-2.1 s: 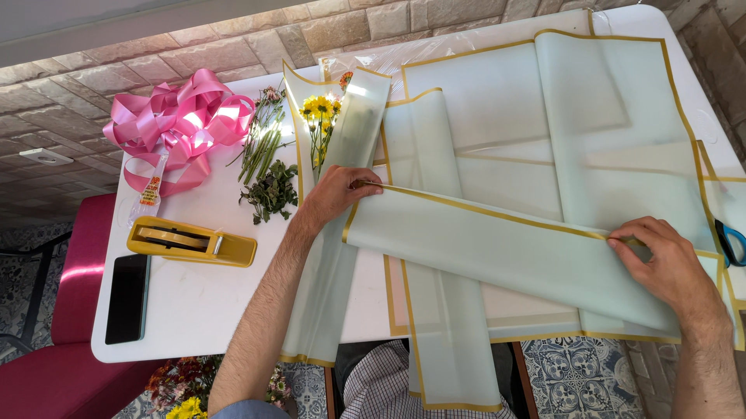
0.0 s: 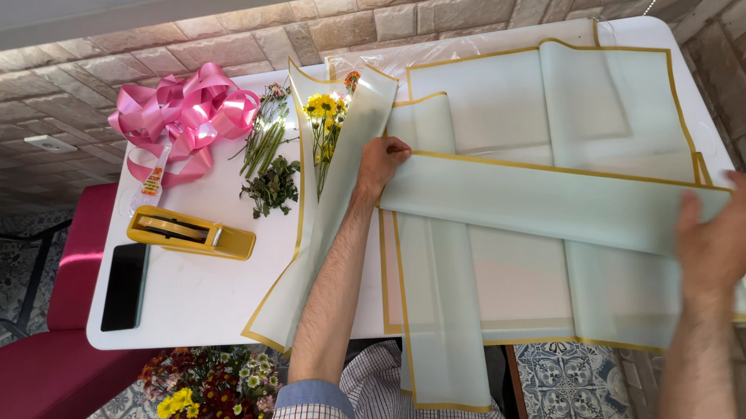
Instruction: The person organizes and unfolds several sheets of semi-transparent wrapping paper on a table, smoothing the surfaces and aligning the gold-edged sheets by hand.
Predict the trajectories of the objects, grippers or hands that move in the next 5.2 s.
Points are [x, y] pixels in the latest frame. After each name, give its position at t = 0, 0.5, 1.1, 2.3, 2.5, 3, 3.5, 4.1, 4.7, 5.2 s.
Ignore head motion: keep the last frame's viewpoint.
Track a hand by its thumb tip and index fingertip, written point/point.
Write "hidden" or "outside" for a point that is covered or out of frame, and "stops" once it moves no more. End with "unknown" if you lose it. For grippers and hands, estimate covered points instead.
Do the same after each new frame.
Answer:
folded pale green gold-edged wrapping sheet: [554, 204] [563, 193] [555, 177] [548, 174] [548, 173] [548, 175] [543, 179] [543, 179] [546, 179] [529, 176]
left hand: [407, 153]/[409, 152] [403, 162]/[404, 161] [394, 158]/[396, 158] [423, 204]/[406, 174] [423, 205]/[409, 174] [434, 213]/[407, 174] [431, 212]/[405, 175] [522, 207]/[514, 173] [520, 209]/[511, 174] [487, 203]/[488, 170]
right hand: [692, 193]/[726, 173] [418, 220]/[419, 193] [414, 214]/[414, 189] [422, 213]/[423, 184] [423, 212]/[423, 185] [473, 205]/[476, 177] [511, 205]/[520, 176] [520, 203]/[529, 174] [544, 206]/[551, 176] [540, 205]/[549, 175]

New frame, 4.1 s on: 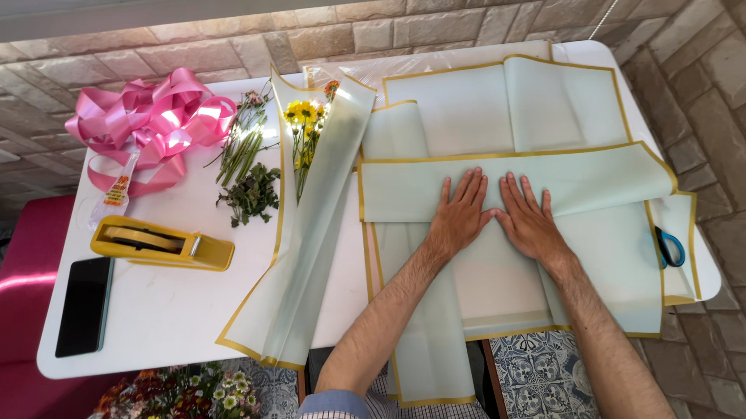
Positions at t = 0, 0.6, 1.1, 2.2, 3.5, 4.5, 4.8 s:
folded pale green gold-edged wrapping sheet: [514, 185] [516, 185] [501, 183] [488, 187] stops
left hand: [495, 212]/[487, 180] [494, 214]/[484, 181] [463, 208]/[463, 177] [500, 209]/[492, 180] stops
right hand: [494, 208]/[501, 181] [516, 210]/[520, 183] [512, 209]/[518, 181] [560, 213]/[565, 185] [599, 206]/[618, 179] [584, 210]/[595, 182] [532, 188]/[536, 155]

